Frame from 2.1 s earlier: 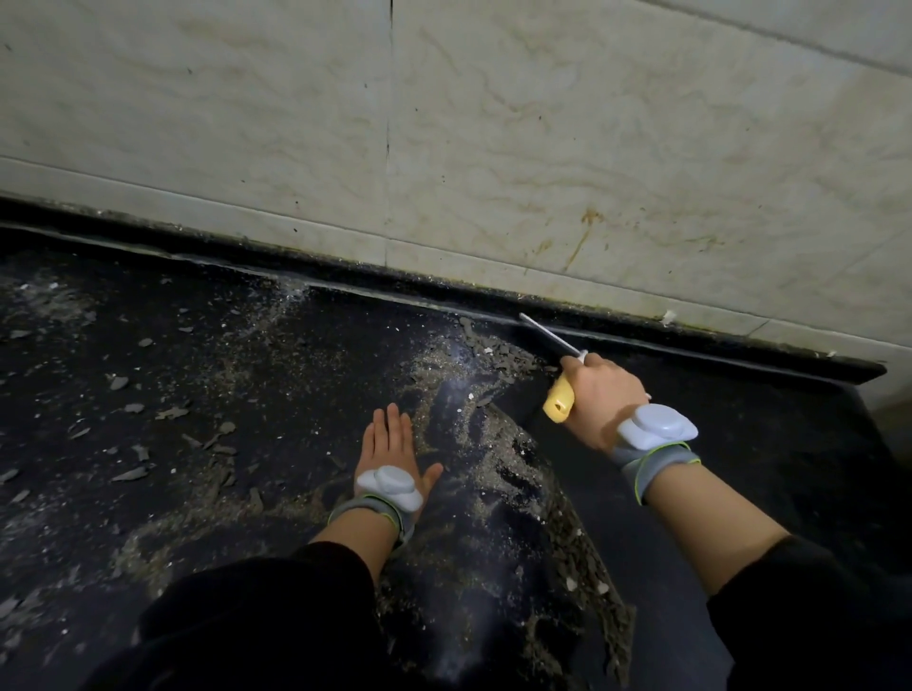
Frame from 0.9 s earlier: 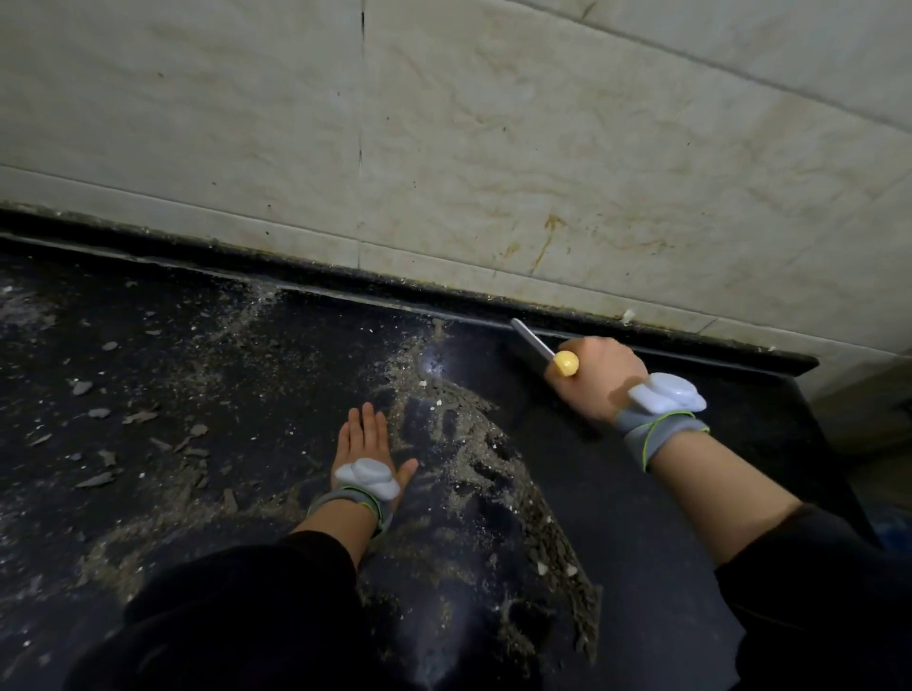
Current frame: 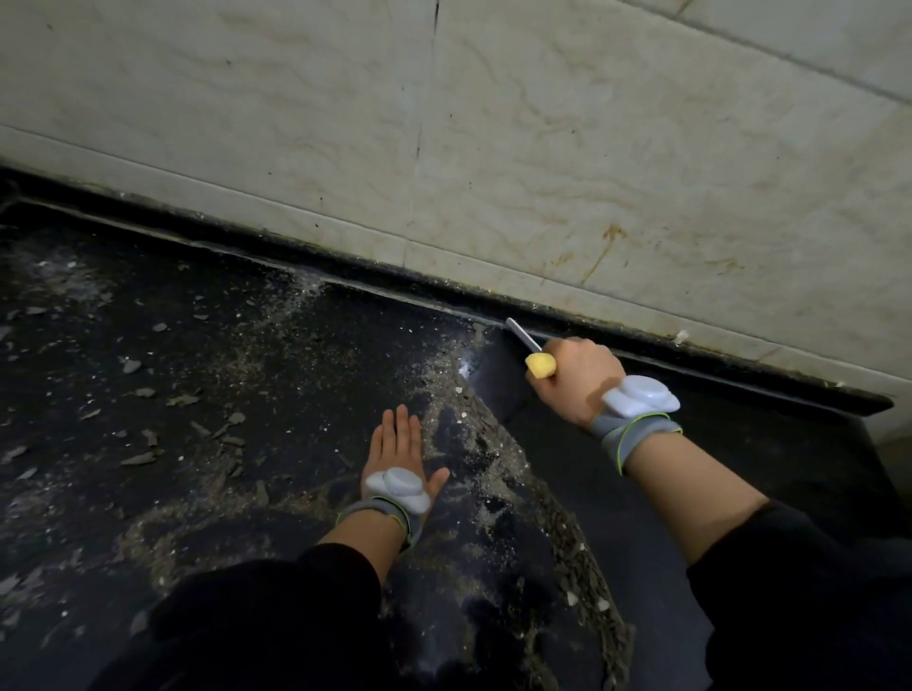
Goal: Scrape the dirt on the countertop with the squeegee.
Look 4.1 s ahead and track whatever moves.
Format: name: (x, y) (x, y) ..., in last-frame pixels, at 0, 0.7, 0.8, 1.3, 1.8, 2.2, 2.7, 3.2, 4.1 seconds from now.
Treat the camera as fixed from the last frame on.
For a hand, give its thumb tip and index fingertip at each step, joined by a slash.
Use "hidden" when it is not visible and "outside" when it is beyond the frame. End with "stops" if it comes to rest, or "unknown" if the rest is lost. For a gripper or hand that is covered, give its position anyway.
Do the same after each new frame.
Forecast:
squeegee with yellow handle: (537, 356) (522, 351) (510, 358) (496, 367) (511, 364) (491, 410) (628, 468) (536, 496) (577, 550)
left hand: (443, 461)/(408, 407) (443, 461)/(407, 407) (443, 461)/(408, 407) (443, 460)/(408, 407) (443, 460)/(408, 407) (443, 462)/(407, 409) (432, 512)/(407, 450) (428, 535)/(402, 471) (429, 535)/(402, 473)
right hand: (527, 364)/(549, 365) (519, 368)/(522, 352) (505, 376)/(507, 357) (488, 383)/(492, 367) (507, 382)/(513, 370) (494, 415)/(487, 402) (622, 463)/(636, 464) (534, 505)/(541, 492) (569, 561)/(585, 549)

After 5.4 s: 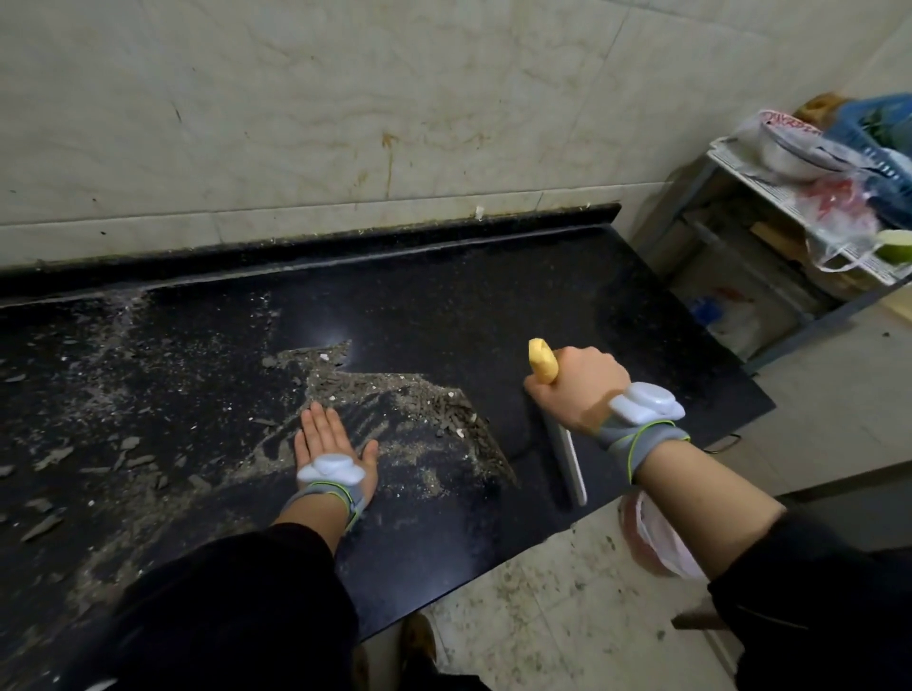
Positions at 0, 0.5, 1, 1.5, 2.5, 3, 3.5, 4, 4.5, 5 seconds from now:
squeegee with yellow handle: (551, 406) (462, 412) (505, 385) (462, 375) (451, 393) (426, 437) (459, 423) (369, 456) (370, 426) (382, 350)
left hand: (368, 437)/(321, 405) (367, 436)/(321, 404) (370, 436)/(322, 402) (366, 435)/(327, 407) (329, 460)/(286, 418) (293, 474)/(248, 442) (292, 476)/(248, 444) (292, 475)/(247, 442) (293, 475)/(248, 441) (266, 472)/(219, 432)
right hand: (526, 371)/(551, 386) (445, 381)/(477, 404) (476, 349)/(497, 364) (441, 340)/(475, 353) (427, 364)/(465, 373) (406, 395)/(445, 406) (423, 400)/(454, 405) (337, 420)/(379, 434) (333, 401)/(362, 408) (352, 311)/(388, 321)

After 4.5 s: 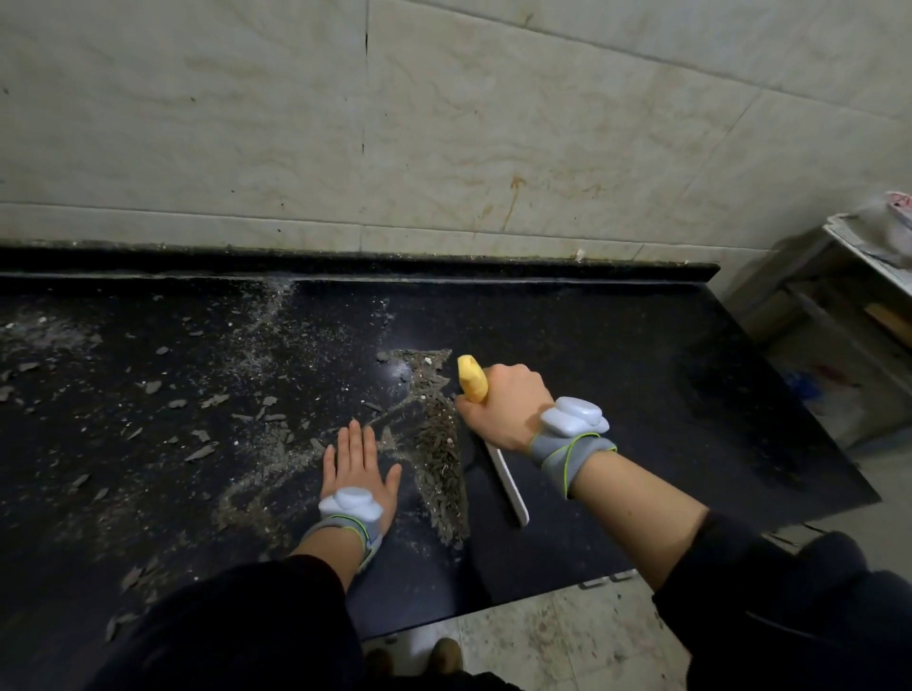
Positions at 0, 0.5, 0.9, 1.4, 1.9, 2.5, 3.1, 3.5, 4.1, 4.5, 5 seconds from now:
squeegee with yellow handle: (483, 420) (499, 357) (452, 352) (457, 331) (417, 349) (424, 311) (426, 290) (410, 282) (383, 295) (371, 298) (352, 278)
left hand: (393, 457)/(360, 418) (371, 449)/(339, 406) (361, 450)/(322, 410) (361, 449)/(322, 412) (361, 451)/(322, 412) (361, 450)/(322, 409) (360, 449)/(321, 409) (361, 450)/(322, 410) (359, 451)/(322, 411) (352, 441)/(319, 403) (178, 406)/(177, 401)
right hand: (457, 392)/(477, 404) (479, 321)/(509, 334) (430, 332)/(462, 335) (430, 318)/(456, 321) (408, 325)/(423, 332) (428, 327)/(433, 316) (427, 298)/(443, 298) (414, 293)/(419, 287) (391, 310)/(395, 300) (370, 299)/(368, 295) (353, 288)/(362, 280)

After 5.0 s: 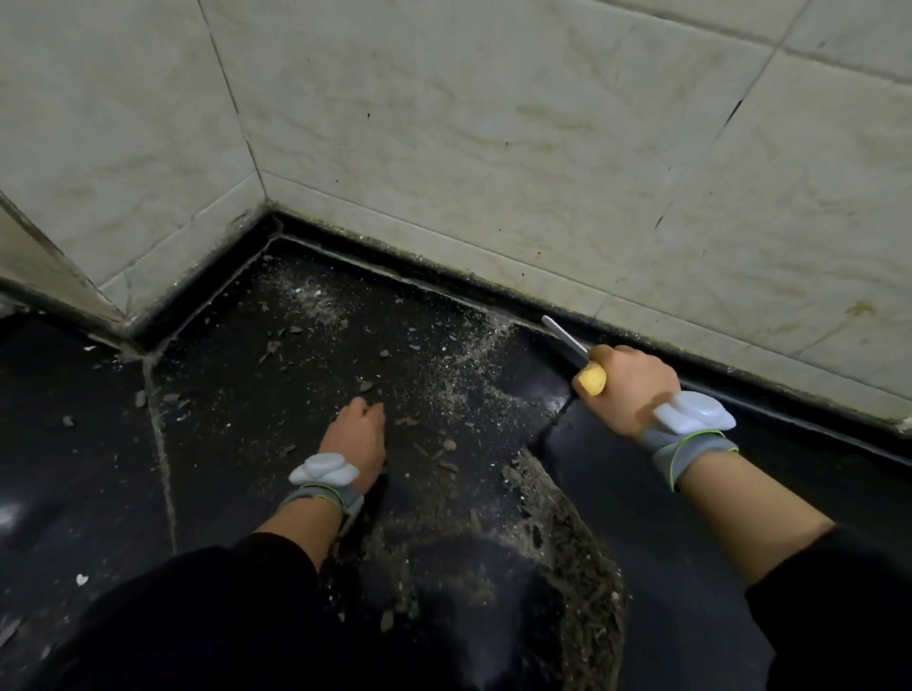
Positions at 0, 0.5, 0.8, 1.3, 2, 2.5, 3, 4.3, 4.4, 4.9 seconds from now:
squeegee with yellow handle: (584, 363) (567, 346) (531, 346) (520, 335) (535, 340) (509, 403) (601, 383) (520, 459) (517, 468) (510, 399)
left hand: (377, 416)/(378, 408) (341, 400)/(345, 392) (337, 399)/(333, 363) (337, 402)/(330, 370) (334, 403)/(328, 371) (334, 406)/(329, 373) (334, 408)/(329, 374) stops
right hand: (581, 376)/(594, 367) (563, 361)/(570, 349) (526, 359)/(523, 340) (522, 343)/(524, 337) (526, 354)/(528, 334) (500, 421)/(495, 396) (590, 398)/(605, 399) (522, 464)/(531, 459) (519, 470)/(529, 467) (515, 399)/(534, 415)

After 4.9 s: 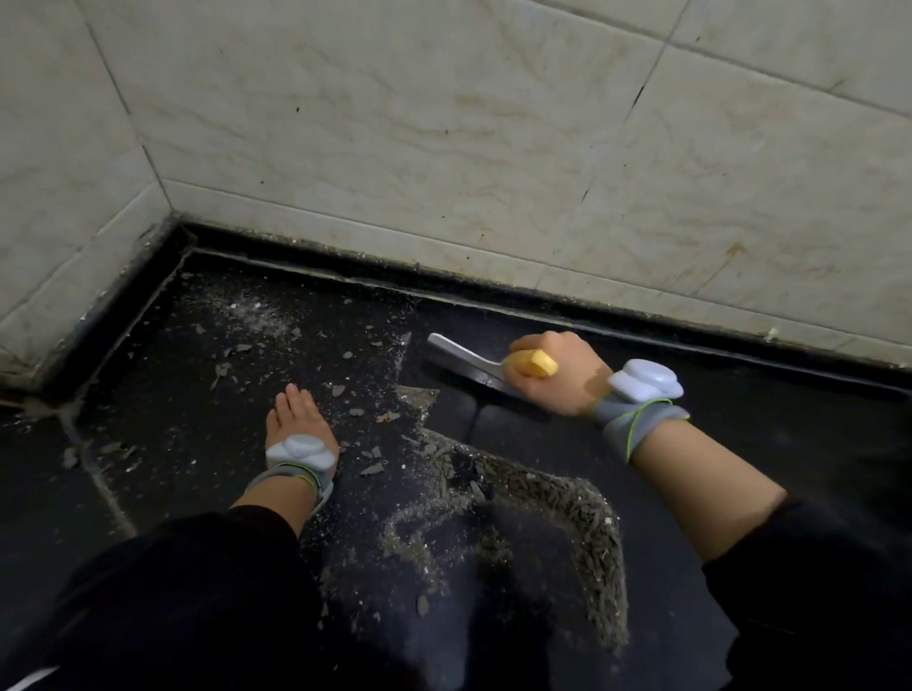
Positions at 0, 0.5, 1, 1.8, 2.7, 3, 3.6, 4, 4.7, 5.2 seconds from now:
squeegee with yellow handle: (502, 368) (491, 410) (477, 327) (438, 293) (391, 280) (380, 292) (384, 301) (398, 319) (392, 378) (347, 293)
left hand: (317, 424)/(295, 386) (312, 424)/(295, 387) (309, 422)/(295, 384) (312, 420)/(295, 385) (312, 422)/(295, 384) (312, 421)/(295, 383) (310, 421)/(294, 385) (307, 421)/(294, 385) (307, 420)/(297, 384) (221, 405)/(225, 406)
right hand: (507, 367)/(525, 378) (496, 425)/(497, 421) (474, 336)/(486, 337) (435, 306)/(443, 299) (388, 291)/(402, 290) (386, 305)/(398, 304) (390, 314)/(399, 312) (408, 319)/(416, 325) (399, 382)/(412, 383) (342, 301)/(361, 301)

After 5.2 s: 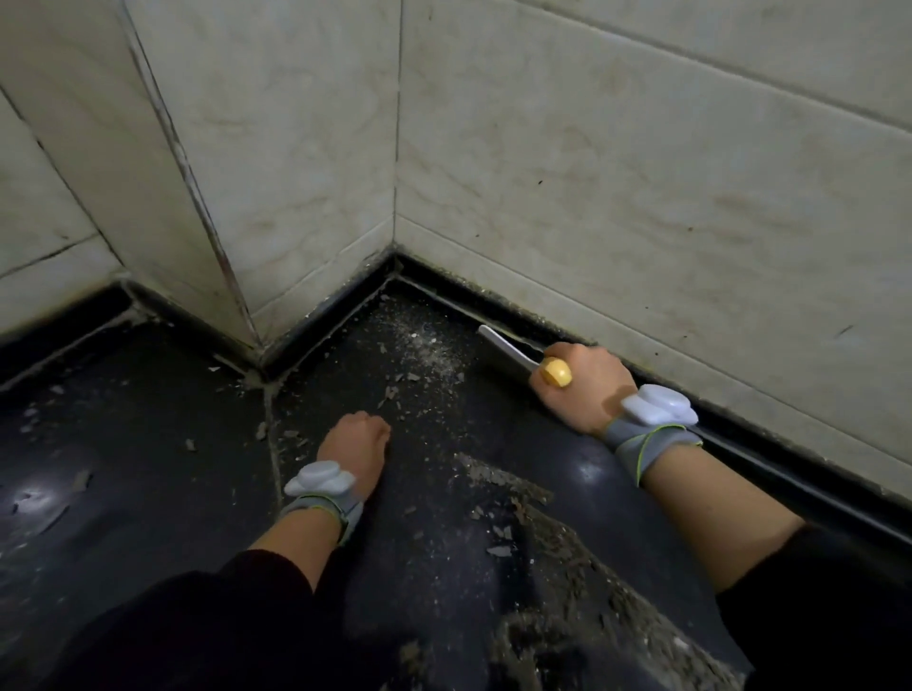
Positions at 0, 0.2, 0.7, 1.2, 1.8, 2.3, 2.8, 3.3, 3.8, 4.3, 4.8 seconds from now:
squeegee with yellow handle: (537, 365) (526, 344) (504, 329) (470, 318) (447, 302) (430, 302) (412, 284) (431, 289) (416, 320) (418, 328) (440, 334)
left hand: (383, 427)/(383, 428) (360, 410)/(348, 395) (352, 412)/(337, 380) stops
right hand: (531, 372)/(547, 376) (521, 356)/(536, 353) (501, 339)/(516, 341) (467, 325)/(485, 328) (441, 301)/(463, 307) (430, 317)/(442, 316) (409, 291)/(431, 297) (427, 299)/(441, 301) (421, 333)/(416, 324) (421, 341)/(413, 330) (442, 346)/(435, 334)

